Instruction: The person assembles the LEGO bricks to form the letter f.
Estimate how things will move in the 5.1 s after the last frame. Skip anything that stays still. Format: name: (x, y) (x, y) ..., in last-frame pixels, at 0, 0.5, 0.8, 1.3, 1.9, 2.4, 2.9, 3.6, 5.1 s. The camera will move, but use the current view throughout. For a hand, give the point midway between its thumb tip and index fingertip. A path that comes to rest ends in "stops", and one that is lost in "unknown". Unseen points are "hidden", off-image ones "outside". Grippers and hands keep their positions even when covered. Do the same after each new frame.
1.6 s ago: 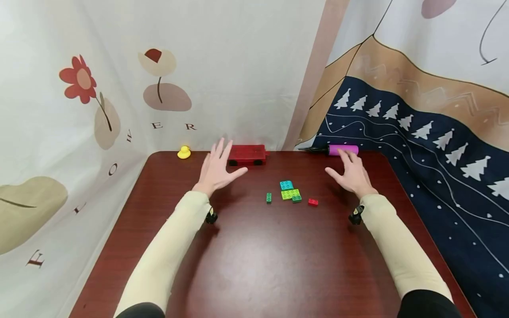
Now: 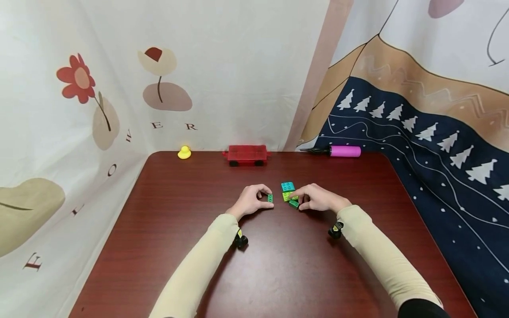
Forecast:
small green LEGO brick: (294, 203) (293, 204) (291, 203) (286, 196) (274, 194) stops
right hand: (287, 204) (285, 206) (283, 204) (277, 196) (266, 196) (264, 197) (263, 198) (263, 197) (280, 198)

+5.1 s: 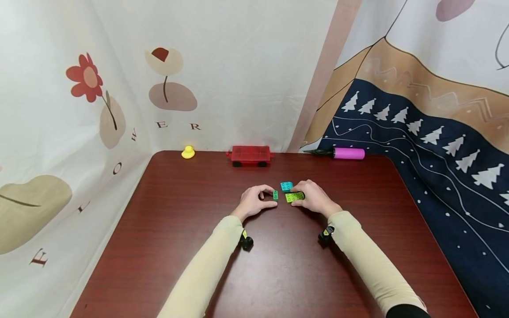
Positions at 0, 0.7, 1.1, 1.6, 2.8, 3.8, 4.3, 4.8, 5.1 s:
lime green LEGO plate: (294, 197) (295, 196) (294, 191) (283, 191) (278, 194) stops
right hand: (283, 199) (282, 198) (280, 193) (271, 192) stops

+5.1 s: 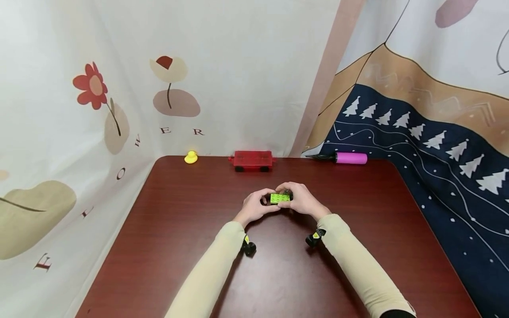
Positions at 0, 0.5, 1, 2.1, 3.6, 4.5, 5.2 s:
right hand: (270, 198) (281, 184) (287, 184) (280, 193) (281, 184) (271, 196) (281, 190)

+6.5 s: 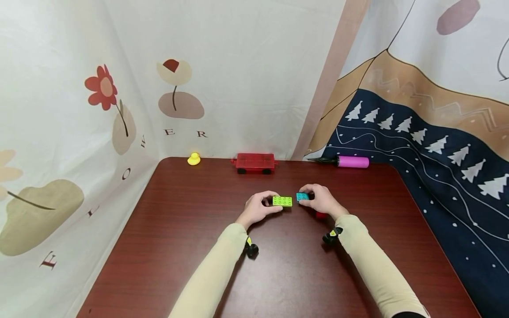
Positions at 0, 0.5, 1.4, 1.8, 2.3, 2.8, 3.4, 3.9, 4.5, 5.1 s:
small red LEGO brick: (321, 216) (321, 216) (320, 214) (313, 205) (302, 196) (289, 193) (283, 197) stops
right hand: (293, 197) (307, 205) (310, 215) (304, 207) (292, 198) (279, 197) (273, 201) stops

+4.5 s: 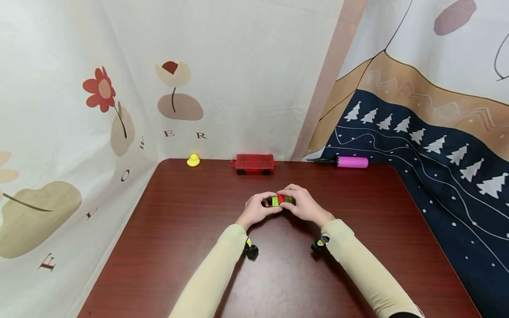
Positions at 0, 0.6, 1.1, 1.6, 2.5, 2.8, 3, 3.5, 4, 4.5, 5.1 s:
turquoise LEGO brick: (302, 198) (302, 198) (302, 198) (302, 198) (302, 198) (302, 198) (302, 198) (302, 199) (302, 197) (295, 192) (285, 195)
right hand: (271, 199) (272, 200) (270, 200) (270, 201) (271, 199) (282, 192) (291, 190) (293, 200) (293, 198) (286, 192) (275, 196)

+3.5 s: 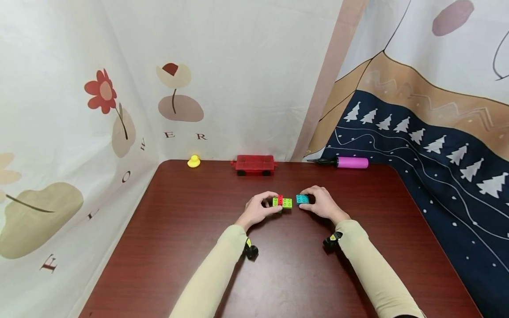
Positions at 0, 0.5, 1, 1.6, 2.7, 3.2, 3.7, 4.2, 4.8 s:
turquoise LEGO brick: (302, 200) (302, 197) (295, 193) (286, 195) (284, 196) (284, 196) (284, 194) (285, 189) (282, 190)
right hand: (293, 201) (293, 199) (286, 193) (275, 196) (272, 198) (273, 198) (273, 197) (274, 188) (275, 188)

